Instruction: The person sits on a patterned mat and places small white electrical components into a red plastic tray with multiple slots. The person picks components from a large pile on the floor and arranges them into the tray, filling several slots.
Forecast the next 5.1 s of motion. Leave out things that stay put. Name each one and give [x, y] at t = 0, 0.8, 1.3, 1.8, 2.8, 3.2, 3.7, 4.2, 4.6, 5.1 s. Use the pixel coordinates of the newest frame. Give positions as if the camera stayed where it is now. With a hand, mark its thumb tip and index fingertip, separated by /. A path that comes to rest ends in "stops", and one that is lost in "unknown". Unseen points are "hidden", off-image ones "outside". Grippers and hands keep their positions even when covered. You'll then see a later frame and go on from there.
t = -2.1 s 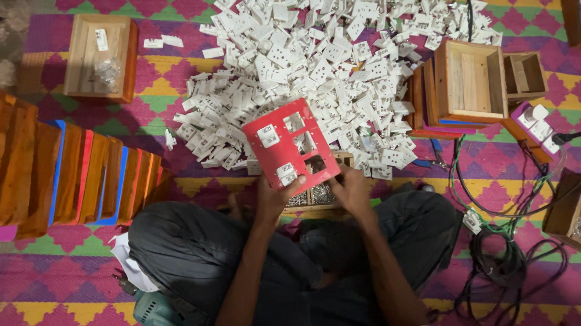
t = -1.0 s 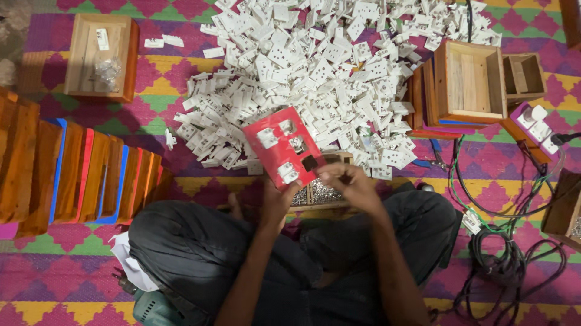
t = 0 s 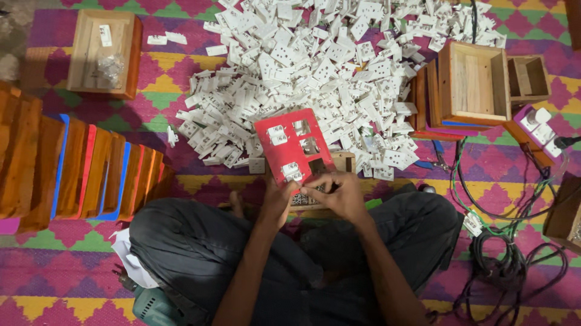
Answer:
red plastic slotted plate: [294, 148] [273, 145] [314, 162] [313, 157] [308, 157] [286, 155] [287, 153] [309, 159] [306, 159] [296, 158]
left hand: [298, 185]/[286, 155] [281, 167]/[276, 160] [305, 188]/[297, 167] [308, 184]/[303, 169] [305, 181]/[300, 165] [290, 174]/[277, 161] [287, 176]/[276, 159] [302, 182]/[297, 164] [300, 181]/[296, 161] [292, 181]/[288, 161]
right hand: [305, 190]/[310, 175] [295, 197]/[296, 192] [327, 180]/[321, 173] [349, 157]/[324, 166] [316, 175]/[318, 165] [324, 196]/[334, 186] [336, 171]/[340, 160] [314, 178]/[311, 174] [310, 180]/[311, 172] [303, 186]/[306, 173]

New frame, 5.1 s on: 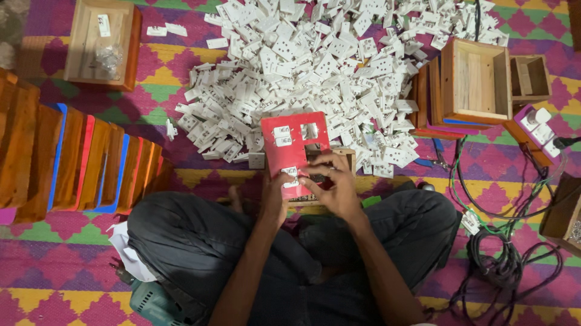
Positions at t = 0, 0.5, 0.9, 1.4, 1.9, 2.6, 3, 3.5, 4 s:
red plastic slotted plate: [296, 154] [296, 153] [283, 145] [278, 143] [297, 142] [286, 141] [290, 142] [293, 142] [295, 143]
white square socket: hidden hidden hidden [391, 151] [343, 167] [304, 164] [309, 165] [312, 166] [313, 167]
left hand: [291, 177]/[288, 157] [293, 172]/[281, 153] [292, 173]/[279, 155] [290, 171]/[281, 157] [307, 181]/[295, 156] [300, 176]/[293, 161] [305, 178]/[294, 156] stops
right hand: [302, 182]/[306, 169] [313, 174]/[316, 166] [373, 152]/[378, 127] [379, 160]/[393, 143] [350, 157]/[340, 161] [299, 200]/[300, 195] [314, 178]/[313, 171] [327, 171]/[320, 161] [337, 160]/[325, 162]

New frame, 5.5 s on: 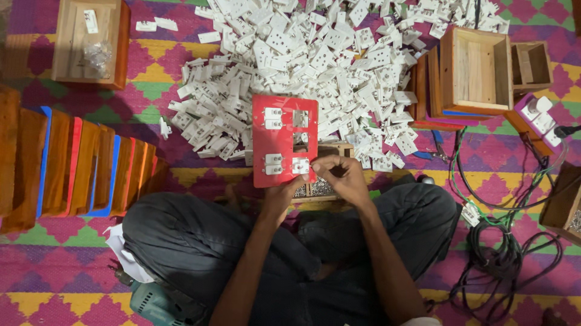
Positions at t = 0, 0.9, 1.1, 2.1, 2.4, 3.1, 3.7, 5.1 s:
red plastic slotted plate: [285, 140] [279, 143] [280, 143] [280, 147] [278, 146] [305, 153] [291, 147] [290, 148]
white square socket: [300, 166] [295, 164] [295, 165] [296, 171] [292, 173] [308, 182] [297, 176] [297, 176]
white rectangular switch: hidden hidden hidden [328, 107] [348, 144] [318, 164] [303, 158] [304, 159]
left hand: [304, 177]/[301, 165] [301, 177]/[295, 159] [300, 176]/[294, 159] [306, 180]/[295, 161] [286, 169]/[286, 160] [313, 186]/[306, 164] [299, 177]/[288, 156] [302, 178]/[292, 159]
right hand: [316, 168]/[314, 165] [310, 172]/[314, 166] [309, 174]/[314, 168] [323, 116]/[323, 99] [351, 150]/[346, 133] [327, 164]/[323, 159] [295, 193]/[295, 179] [321, 163]/[312, 162]

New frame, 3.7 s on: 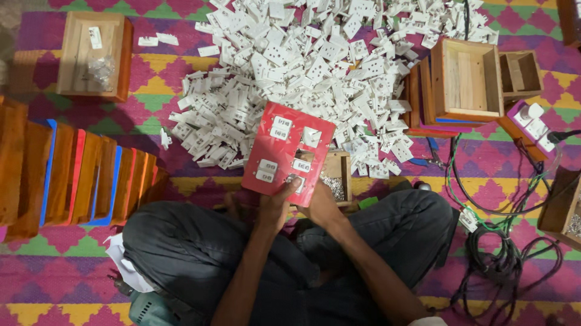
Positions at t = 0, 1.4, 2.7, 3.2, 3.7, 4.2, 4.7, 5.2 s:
red plastic slotted plate: [289, 155] [289, 156] [282, 159] [288, 158] [279, 160] [278, 158] [268, 158] [276, 160]
white square socket: [295, 183] [296, 183] [293, 183] [298, 185] [290, 182] [289, 182] [282, 177] [285, 181]
white rectangular switch: [301, 165] [302, 167] [297, 167] [303, 169] [293, 166] [293, 166] [284, 161] [290, 165]
left hand: [297, 184]/[286, 164] [300, 185]/[291, 166] [297, 181]/[288, 169] [304, 184]/[296, 175] [292, 180]/[276, 164] [293, 177]/[285, 166] [283, 176]/[276, 162] [287, 179]/[283, 162]
right hand: [294, 199]/[293, 187] [319, 170]/[310, 169] [320, 176]/[320, 173] [315, 176]/[312, 171] [303, 181]/[309, 172] [304, 181]/[308, 171] [326, 143]/[330, 129] [342, 158]/[337, 148]

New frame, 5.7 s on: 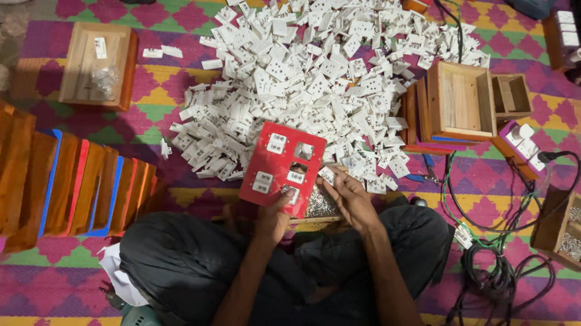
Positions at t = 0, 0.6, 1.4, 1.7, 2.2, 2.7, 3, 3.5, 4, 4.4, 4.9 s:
red plastic slotted plate: [282, 169] [298, 174] [286, 171] [287, 170] [290, 172] [292, 173] [293, 172] [277, 171] [280, 171] [292, 172] [283, 174]
white square socket: [290, 194] [300, 201] [290, 199] [291, 197] [295, 198] [295, 200] [297, 198] [287, 195] [289, 196] [300, 199] [290, 198]
white rectangular switch: [296, 177] [309, 185] [298, 181] [300, 179] [304, 182] [304, 184] [306, 182] [292, 179] [295, 180] [306, 184] [297, 183]
white rectangular switch: [327, 176] [316, 174] [302, 172] [304, 171] [308, 173] [308, 175] [309, 173] [294, 170] [298, 172] [309, 176] [300, 175]
left hand: [291, 194]/[282, 174] [302, 202]/[289, 177] [291, 198]/[283, 174] [294, 197]/[286, 175] [296, 199]/[285, 174] [298, 199]/[285, 175] [300, 197]/[289, 178] [289, 196]/[278, 178] [293, 197]/[285, 181] [302, 203]/[297, 196] [294, 199]/[282, 180]
right hand: [337, 178]/[326, 169] [327, 195]/[329, 172] [296, 217]/[293, 203] [297, 215]/[292, 202] [331, 176]/[330, 178] [322, 186]/[317, 177] [330, 178]/[322, 172] [318, 205]/[322, 202] [327, 195]/[326, 191] [322, 181]/[319, 173] [321, 185]/[317, 182]

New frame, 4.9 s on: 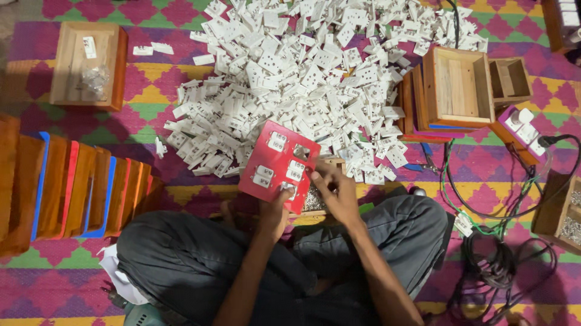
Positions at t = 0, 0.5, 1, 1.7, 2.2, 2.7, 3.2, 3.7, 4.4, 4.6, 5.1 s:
red plastic slotted plate: [280, 167] [278, 164] [277, 166] [296, 170] [287, 166] [285, 166] [287, 165] [286, 181] [275, 179] [274, 178] [282, 182]
white square socket: [288, 190] [286, 188] [285, 189] [295, 197] [284, 195] [283, 195] [288, 193] [295, 213] [286, 208] [286, 206] [291, 211]
white rectangular switch: [294, 175] [292, 172] [292, 174] [306, 183] [297, 181] [295, 181] [297, 181] [302, 194] [291, 190] [290, 188] [296, 193]
white rectangular switch: [297, 167] [295, 164] [295, 165] [312, 175] [303, 173] [301, 173] [303, 173] [305, 185] [293, 181] [293, 179] [298, 185]
white square socket: hidden hidden hidden hidden [315, 158] [312, 157] [314, 158] [311, 166] [297, 163] [296, 161] [303, 168]
left hand: [291, 191]/[279, 172] [289, 189]/[280, 172] [290, 192]/[281, 175] [296, 201]/[286, 171] [282, 202]/[279, 174] [281, 201]/[273, 172] [285, 201]/[282, 177] [281, 193]/[280, 172] [277, 195]/[276, 178] [247, 182]/[275, 169] [267, 191]/[278, 181]
right hand: [318, 176]/[314, 174] [332, 164]/[323, 189] [370, 156]/[375, 156] [332, 161]/[329, 156] [301, 195]/[296, 180] [316, 170]/[313, 172] [331, 165]/[326, 168] [323, 167]/[315, 175] [322, 195]/[324, 192] [315, 199]/[322, 195] [318, 174]/[314, 168]

